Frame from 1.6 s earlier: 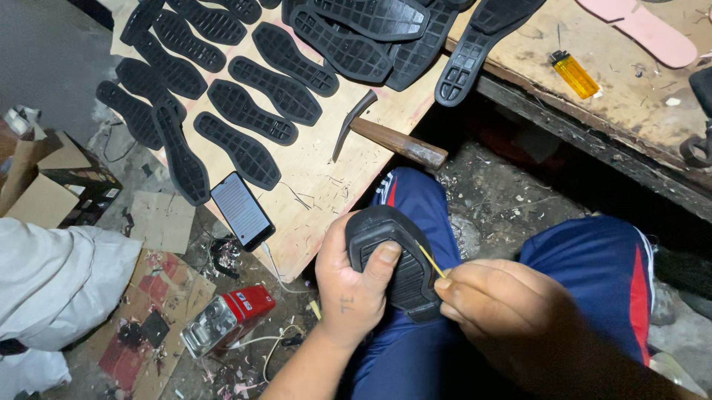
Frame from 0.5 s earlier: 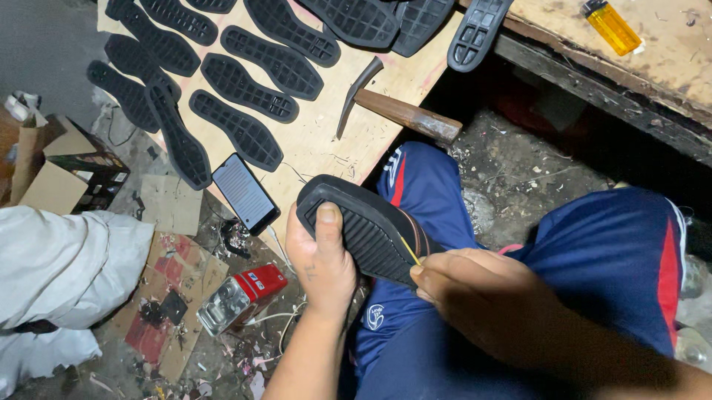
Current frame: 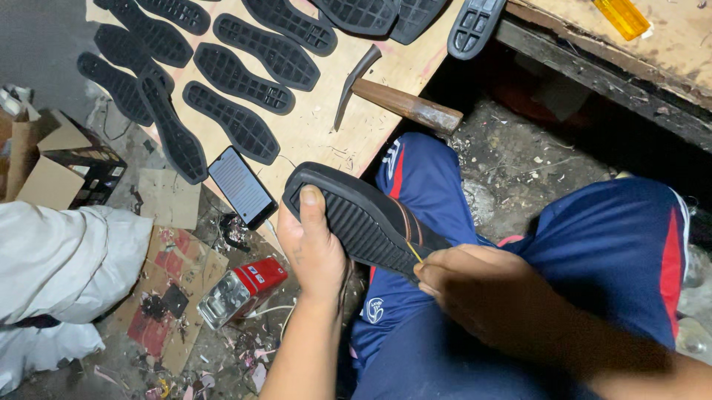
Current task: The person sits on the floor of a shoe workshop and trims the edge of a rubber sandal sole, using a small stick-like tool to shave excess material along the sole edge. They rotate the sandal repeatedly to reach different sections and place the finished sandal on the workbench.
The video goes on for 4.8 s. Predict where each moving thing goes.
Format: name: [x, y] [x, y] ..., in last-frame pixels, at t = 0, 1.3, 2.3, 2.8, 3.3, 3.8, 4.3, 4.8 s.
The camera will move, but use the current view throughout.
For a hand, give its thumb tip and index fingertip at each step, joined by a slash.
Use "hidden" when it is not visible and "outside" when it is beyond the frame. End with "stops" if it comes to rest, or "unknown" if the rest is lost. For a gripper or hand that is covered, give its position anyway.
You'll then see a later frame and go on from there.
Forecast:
black shoe upper on wooden last: [392, 213] [578, 194] [505, 219] [502, 219] [505, 222] [526, 197] [511, 200] [510, 201]
black ribbed rubber sole: [367, 231] [562, 225] [516, 191] [512, 190] [518, 192] [528, 229] [524, 229] [518, 222]
thin yellow stick tool: [415, 253] [646, 212] [643, 178] [638, 178] [639, 177] [644, 200] [648, 222] [503, 234]
left hand: [308, 189]/[323, 184] [571, 271]/[554, 169] [451, 224]/[457, 182] [450, 224]/[454, 180] [453, 226]/[458, 186] [476, 240]/[474, 194] [520, 244]/[466, 183] [510, 242]/[470, 184]
right hand: [430, 294]/[426, 278] [605, 219]/[597, 206] [614, 184]/[605, 202] [614, 184]/[606, 203] [613, 186]/[603, 204] [614, 224]/[603, 201] [617, 227]/[614, 198] [538, 257]/[528, 238]

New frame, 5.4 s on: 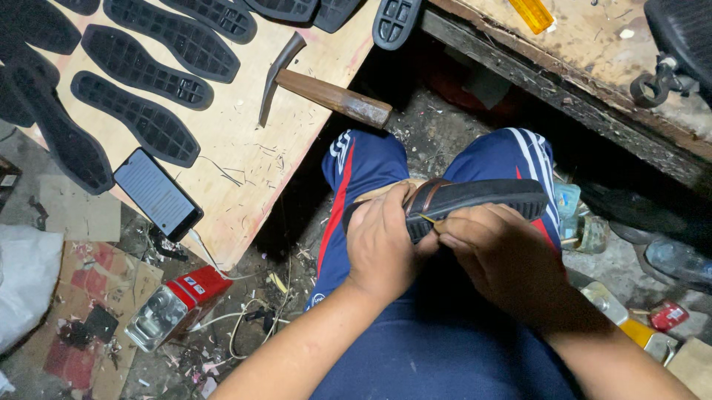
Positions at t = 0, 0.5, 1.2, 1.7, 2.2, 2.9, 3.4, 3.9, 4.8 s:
black shoe upper on wooden last: [439, 193] [441, 192] [442, 190] [459, 196] [464, 193] [465, 192] [468, 193] [463, 196] [450, 194]
black ribbed rubber sole: [428, 221] [430, 222] [452, 218] [458, 223] [455, 217] [453, 217] [456, 218] [453, 221] [440, 218]
thin yellow stick tool: [431, 220] [444, 217] [506, 211] [546, 208] [514, 211] [467, 216] [512, 209] [557, 220] hidden
left hand: [437, 232]/[404, 182] [448, 232]/[407, 182] [451, 230]/[405, 180] [465, 236]/[449, 180] [491, 224]/[457, 184] [481, 219]/[458, 183] [490, 219]/[458, 185] [486, 225]/[459, 192] [490, 236]/[460, 197]
right hand: [449, 246]/[443, 229] [461, 236]/[461, 225] [532, 214]/[530, 205] [507, 224]/[525, 179] [531, 237]/[527, 217] [486, 246]/[480, 226] [537, 239]/[535, 227] [524, 228]/[538, 189] [569, 248]/[552, 231]

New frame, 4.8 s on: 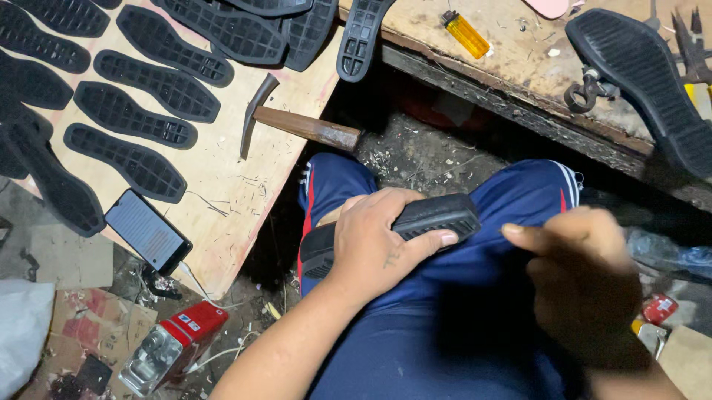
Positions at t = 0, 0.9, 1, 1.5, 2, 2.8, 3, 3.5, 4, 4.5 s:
black shoe upper on wooden last: [414, 208] [412, 210] [412, 210] [410, 213] [408, 215] [405, 213] [400, 213] [330, 168] [294, 208] [317, 206]
black ribbed rubber sole: [407, 230] [405, 232] [405, 232] [404, 236] [406, 238] [405, 237] [403, 235] [341, 206] [425, 230] [518, 258]
thin yellow stick tool: hidden [465, 228] [461, 231] [459, 233] [474, 230] [472, 230] [477, 234] [411, 221] [485, 213] [540, 207]
left hand: [453, 242]/[424, 210] [448, 244]/[421, 209] [447, 243]/[422, 210] [449, 245]/[420, 214] [443, 245]/[418, 214] [442, 241]/[417, 211] [435, 239]/[409, 208] [352, 207]/[323, 184] [285, 198]/[279, 171] [250, 169]/[265, 156]
right hand: [524, 246]/[507, 232] [488, 265]/[487, 248] [482, 269]/[480, 252] [481, 272]/[479, 256] [497, 272]/[497, 256] [489, 275]/[490, 259] [502, 272]/[502, 261] [378, 233]/[387, 209] [469, 246]/[472, 221] [519, 219]/[530, 205]

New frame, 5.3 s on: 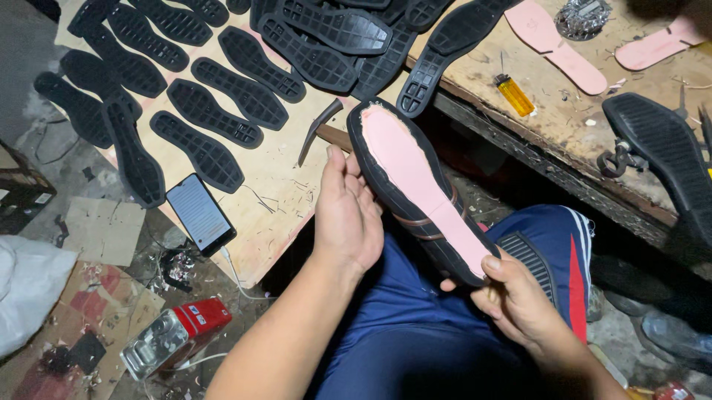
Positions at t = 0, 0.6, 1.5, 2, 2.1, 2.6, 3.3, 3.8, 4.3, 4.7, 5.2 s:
black shoe upper on wooden last: [421, 194] [404, 206] [482, 207] outside outside outside outside hidden hidden hidden hidden
black ribbed rubber sole: [528, 264] [528, 264] [528, 264] [528, 264] [528, 264] [528, 264] [528, 264] [528, 264] [552, 304] [547, 298] [587, 117]
black shoe upper on wooden last: hidden hidden hidden outside outside outside outside outside [454, 211] [380, 214] [376, 200]
left hand: [331, 148]/[380, 140] [347, 185]/[358, 172] [462, 183]/[456, 133] [416, 226]/[412, 205] [419, 225]/[415, 208] [421, 222]/[418, 208] [426, 218]/[421, 207] [446, 219]/[441, 203] [419, 175]/[427, 156] [352, 195]/[361, 174] [348, 172]/[354, 156]
right hand: [489, 254]/[455, 249] [544, 240]/[471, 239] [582, 259]/[490, 232] outside outside outside outside outside [545, 306]/[562, 289] [538, 291]/[545, 275] [582, 109]/[598, 94]

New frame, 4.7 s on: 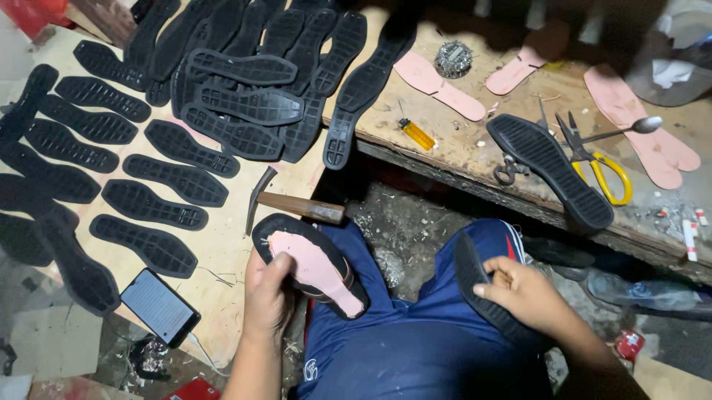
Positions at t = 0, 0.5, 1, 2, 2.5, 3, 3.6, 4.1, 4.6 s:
black ribbed rubber sole: [485, 289] [472, 131] [476, 137] stops
black shoe upper on wooden last: [311, 264] [305, 253] [301, 258] [277, 282] [279, 286] [253, 251] [277, 278] [273, 284] [286, 283]
black ribbed rubber sole: [550, 170] [546, 166] [542, 163] [304, 257] [310, 261] [306, 262] [272, 254] [265, 258] [286, 253]
left hand: [285, 252]/[291, 229] [278, 232]/[281, 215] [285, 244]/[272, 218] [245, 233]/[278, 211] [251, 245]/[282, 219] [301, 249]/[286, 222] [235, 233]/[229, 229] [237, 241]/[225, 237] [269, 227]/[259, 215]
right hand: [476, 286]/[480, 269] [466, 125]/[476, 110] [549, 180]/[583, 170] [344, 259]/[345, 262] [352, 263]/[350, 266] [348, 262]/[348, 266] [340, 299]/[340, 254] [336, 299]/[330, 255] [356, 290]/[340, 284]

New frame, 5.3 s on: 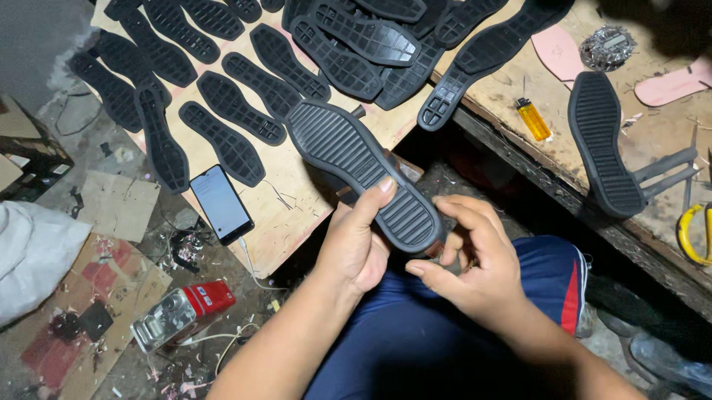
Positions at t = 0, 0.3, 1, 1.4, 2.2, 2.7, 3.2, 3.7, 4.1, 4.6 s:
black shoe upper on wooden last: [339, 189] [343, 190] [409, 183] [386, 218] [357, 200] [362, 198] [357, 194] [371, 218] [385, 241] [405, 234]
black ribbed rubber sole: [364, 172] [369, 174] [373, 184] [417, 206] [378, 181] [383, 179] [382, 187] [389, 200] [415, 222] [440, 217]
left hand: [388, 183]/[390, 163] [395, 189]/[390, 164] [404, 220]/[404, 176] [442, 250]/[422, 199] [414, 199]/[406, 185] [413, 197]/[408, 184] [403, 201]/[406, 181] [413, 252]/[419, 201] [437, 284]/[421, 212] [453, 281]/[424, 212]
right hand: [413, 270]/[439, 205] [413, 263]/[441, 207] [431, 278]/[441, 228] [450, 242]/[447, 209] [439, 269]/[446, 214] [429, 267]/[451, 219] [423, 286]/[441, 237] [452, 261]/[450, 239] [445, 258]/[452, 244] [462, 246]/[465, 245]

